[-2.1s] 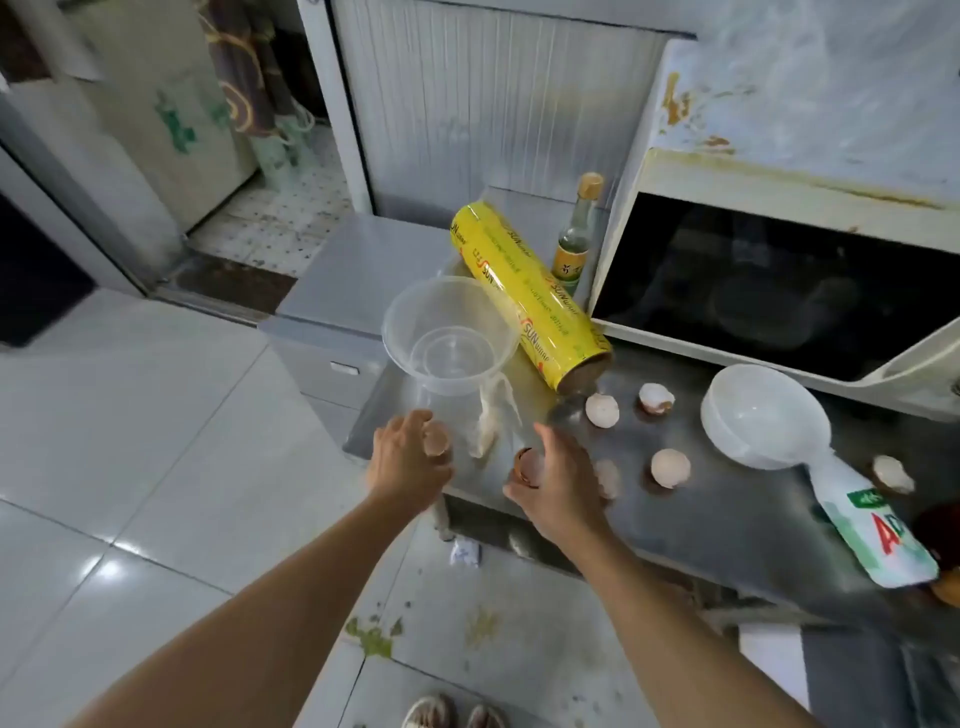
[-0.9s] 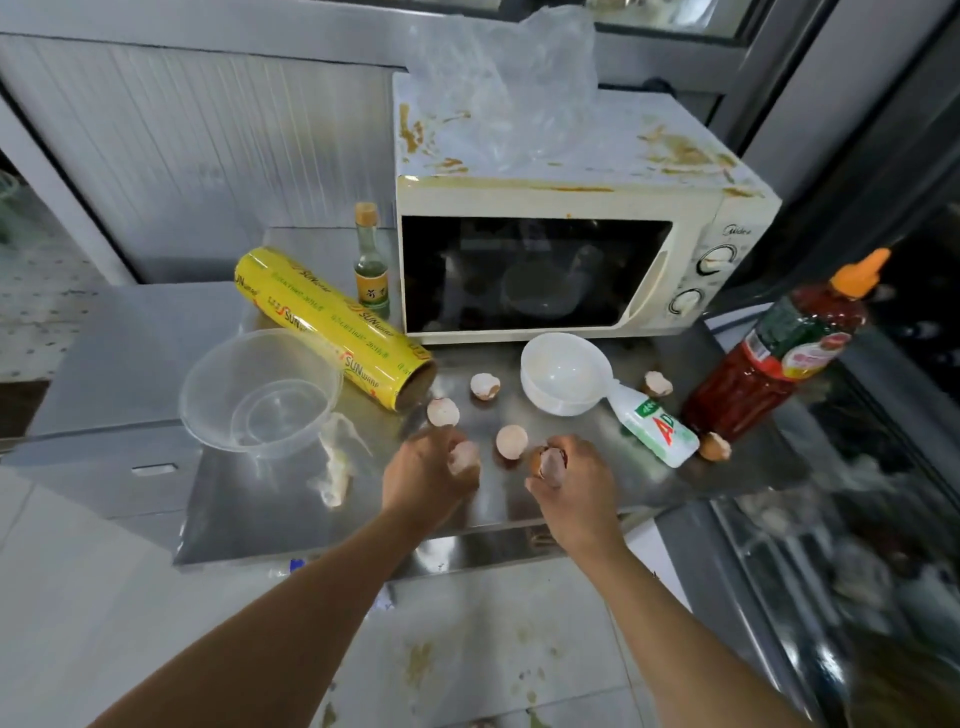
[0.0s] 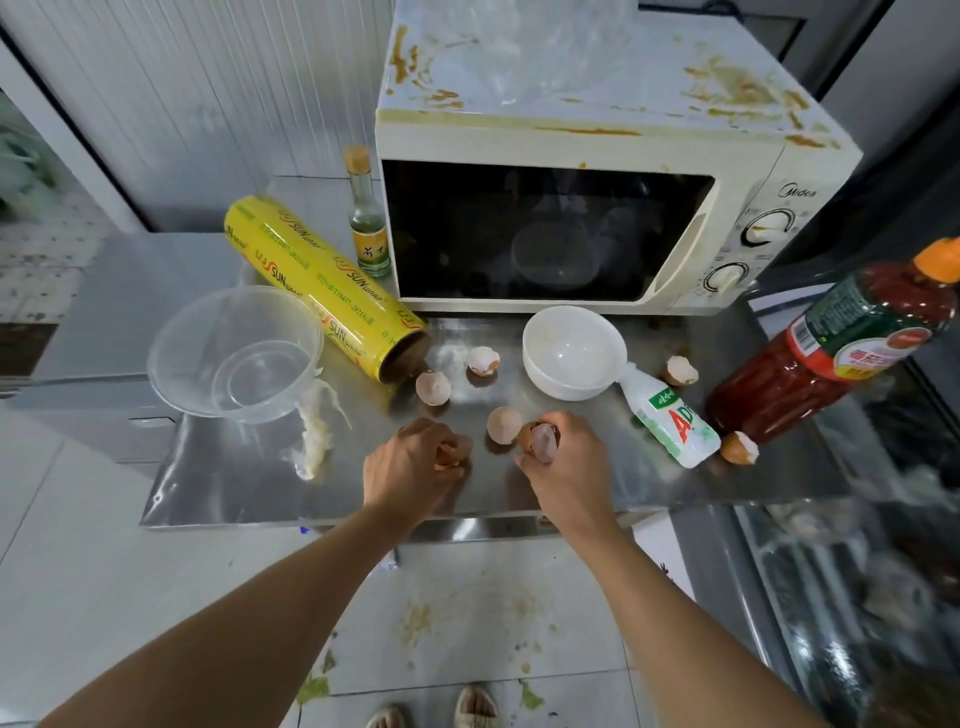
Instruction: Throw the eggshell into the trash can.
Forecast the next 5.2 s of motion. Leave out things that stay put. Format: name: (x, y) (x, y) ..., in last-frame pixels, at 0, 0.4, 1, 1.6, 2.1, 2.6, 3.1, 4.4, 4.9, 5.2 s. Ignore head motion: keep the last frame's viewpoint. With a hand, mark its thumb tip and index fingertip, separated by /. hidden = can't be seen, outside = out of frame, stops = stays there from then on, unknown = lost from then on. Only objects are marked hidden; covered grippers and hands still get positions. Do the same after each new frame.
brown eggshell: (450, 449) (439, 450) (436, 433) (433, 383) (438, 387) (491, 345) (489, 358) (687, 393) (704, 374) (691, 373)
brown eggshell: (540, 440) (533, 442) (520, 420) (512, 406) (517, 394) (557, 369) (582, 379) (795, 455) (757, 447) (743, 453)
left hand: (465, 465)/(451, 445) (452, 471)/(436, 451) (456, 449)/(433, 397) (448, 395)/(434, 371) (442, 402)/(442, 391) (502, 352)/(492, 335) (494, 370)/(489, 347) (705, 410)/(693, 381) (715, 393)/(715, 364) (701, 393)/(701, 363)
right hand: (516, 448)/(535, 423) (511, 455)/(528, 430) (494, 429)/(515, 404) (494, 418)/(504, 397) (496, 407)/(512, 381) (540, 369)/(552, 358) (566, 385)/(578, 368) (767, 447)/(794, 441) (740, 436)/(761, 441) (727, 447)/(744, 443)

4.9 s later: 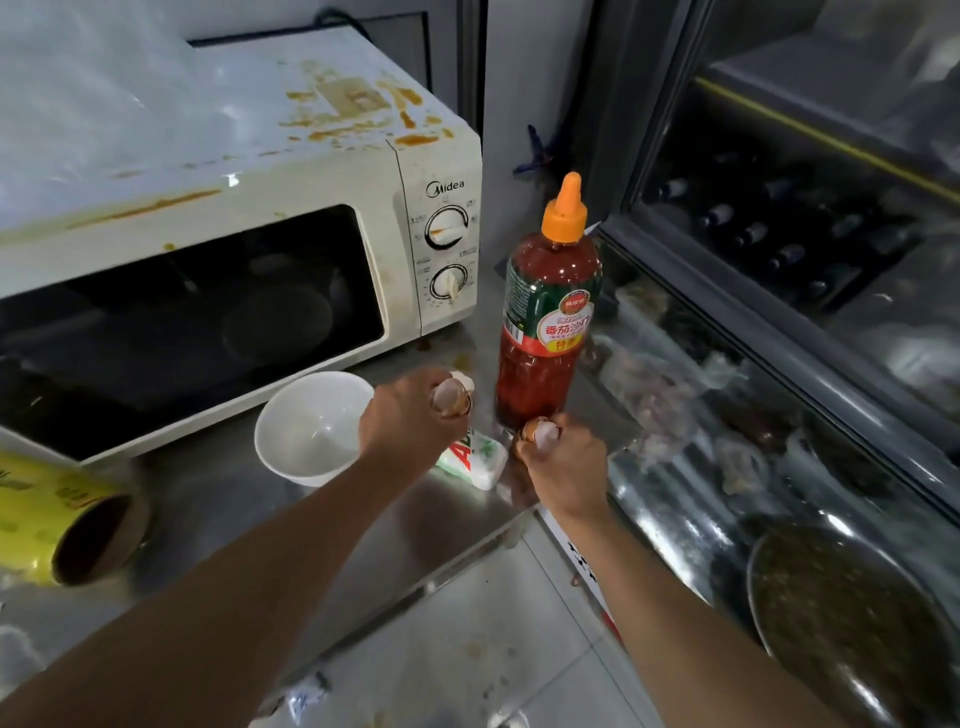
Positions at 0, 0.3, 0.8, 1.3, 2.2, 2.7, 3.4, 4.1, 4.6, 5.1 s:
brown eggshell: (450, 398) (440, 400) (449, 374) (457, 380) (434, 364) (451, 408) outside hidden hidden hidden
brown eggshell: (542, 435) (532, 448) (551, 429) (558, 434) (554, 416) (616, 451) hidden hidden hidden hidden
left hand: (466, 413)/(458, 382) (457, 417)/(447, 384) (465, 392)/(452, 361) (467, 396)/(457, 374) (448, 387)/(436, 349) (476, 436)/(463, 387) outside unknown
right hand: (521, 434)/(545, 427) (515, 450)/(530, 437) (543, 444)/(555, 424) (548, 444)/(562, 423) (540, 436)/(557, 395) (599, 482)/(628, 421) outside unknown

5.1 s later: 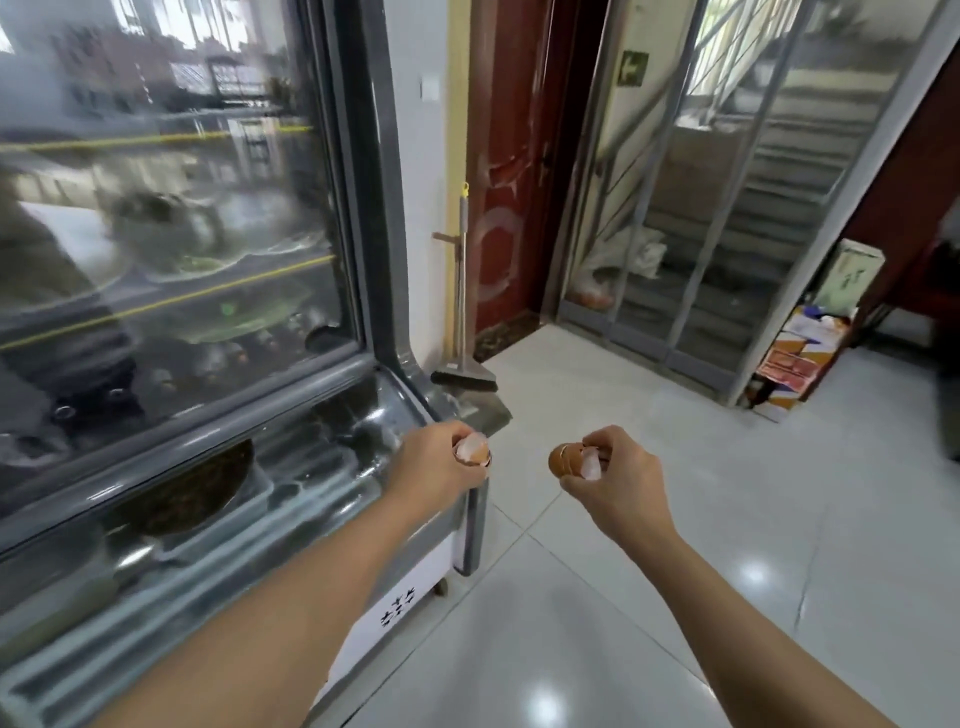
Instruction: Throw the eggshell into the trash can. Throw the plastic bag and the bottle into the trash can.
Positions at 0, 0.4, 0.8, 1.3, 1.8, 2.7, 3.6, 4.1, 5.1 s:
brown eggshell: (473, 450) (494, 378) (517, 325) (497, 298) (458, 297) (436, 374) (439, 397) (439, 397) hidden
brown eggshell: (578, 461) (581, 375) (581, 312) (546, 280) (494, 275) (452, 364) (450, 386) (450, 386) hidden
left hand: (487, 471)/(484, 446) (512, 386)/(504, 364) (541, 321)/(528, 306) (516, 292)/(506, 281) (474, 285)/(465, 278) (445, 355)/(435, 356) (452, 341)/(432, 340) (451, 296)/(428, 300) (556, 351)/(528, 362)
right hand: (565, 471)/(584, 445) (574, 373)/(586, 356) (579, 312)/(585, 295) (545, 278)/(548, 266) (493, 271)/(494, 262) (453, 355)/(448, 351) (459, 333)/(450, 328) (455, 292)/(443, 285) (540, 340)/(509, 330)

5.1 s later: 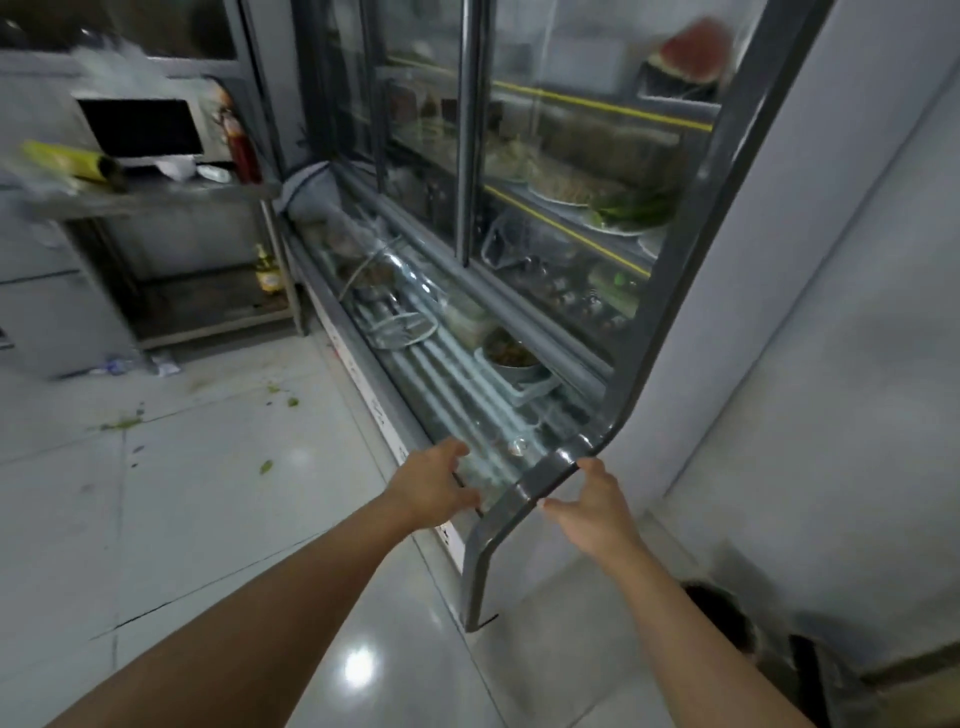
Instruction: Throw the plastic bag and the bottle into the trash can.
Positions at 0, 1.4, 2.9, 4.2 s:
left hand: (484, 493)/(466, 446) (110, 285)/(82, 269) (90, 155)/(69, 147) (82, 159)/(71, 156)
right hand: (538, 500)/(569, 464) (174, 278)/(201, 247) (124, 154)/(140, 139) (109, 153)/(125, 146)

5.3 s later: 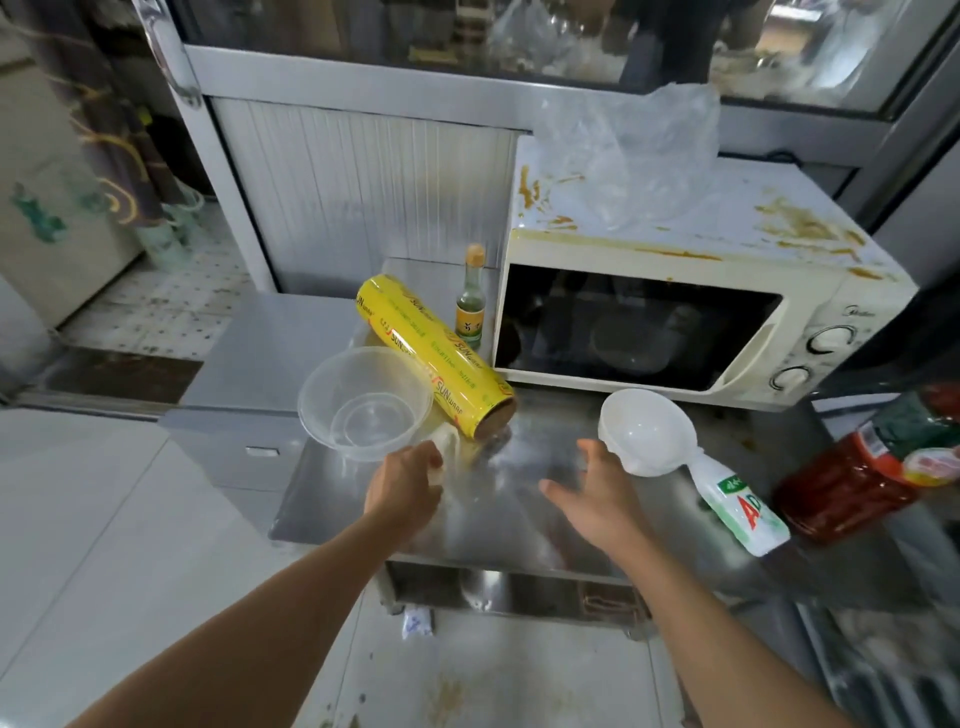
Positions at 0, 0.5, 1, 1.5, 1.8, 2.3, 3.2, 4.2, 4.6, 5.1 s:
crumpled plastic wrap scrap: (442, 450) (490, 344) (577, 229) (653, 146) (648, 145) hidden hidden hidden hidden hidden
clear plastic bag: (627, 155) (627, 155) (627, 155) (627, 155) (640, 168) (638, 165) (642, 252) (685, 403) (681, 408) (672, 410)
white AD drink bottle: (739, 506) (739, 506) (739, 506) (739, 506) (739, 506) (739, 506) (739, 506) (739, 506) (739, 506) (725, 490)
left hand: (435, 484)/(438, 460) (476, 368)/(478, 321) (557, 256)/(556, 208) (630, 159)/(630, 164) (635, 148)/(630, 150) (624, 141)/(624, 141) (609, 212)/(623, 207) (662, 415)/(687, 419) (660, 422)/(673, 422) (637, 432)/(652, 429)
right hand: (537, 481)/(575, 441) (591, 394)/(640, 349) (655, 289)/(706, 245) (713, 213)/(753, 175) (711, 201)/(747, 164) (705, 214)/(743, 177) (742, 334)/(813, 288) (767, 484)/(807, 439) (734, 507)/(771, 469) (719, 517)/(744, 490)

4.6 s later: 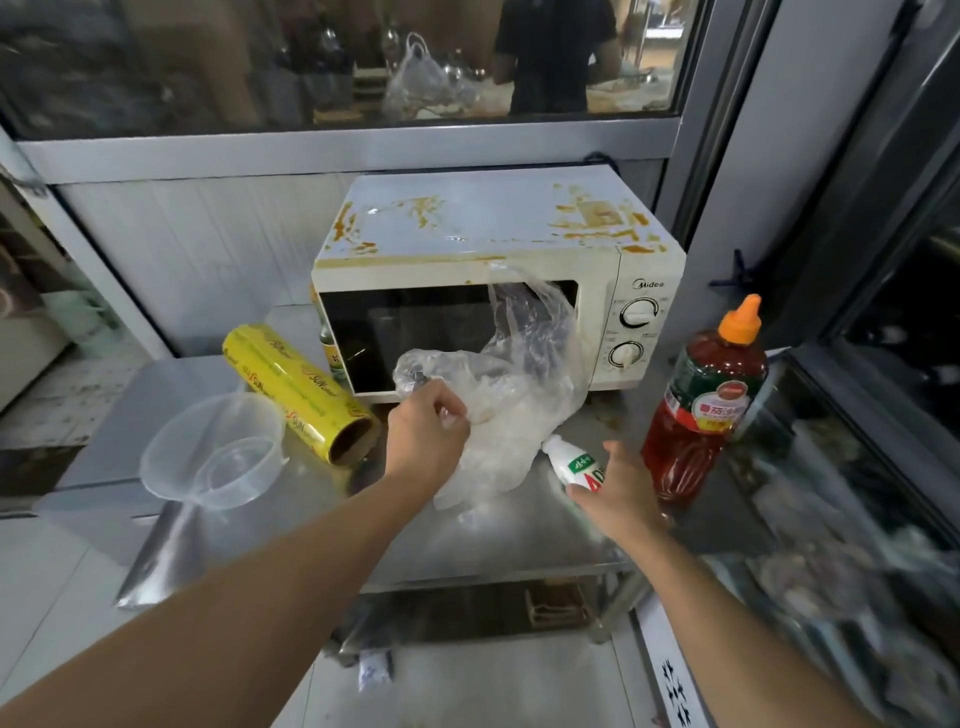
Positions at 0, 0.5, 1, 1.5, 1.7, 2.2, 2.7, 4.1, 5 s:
clear plastic bag: (502, 398) (508, 401) (494, 399) (501, 418) (489, 467) (520, 667) outside hidden hidden
white AD drink bottle: (576, 467) (578, 469) (605, 453) (651, 465) (673, 530) outside hidden hidden hidden
left hand: (460, 414)/(463, 411) (458, 427)/(464, 422) (451, 417)/(454, 413) (428, 438)/(438, 435) (387, 480)/(394, 481) outside unknown
right hand: (568, 484)/(604, 440) (574, 496)/(597, 466) (592, 483)/(625, 450) (625, 508)/(685, 456) (637, 579)/(713, 526) outside unknown

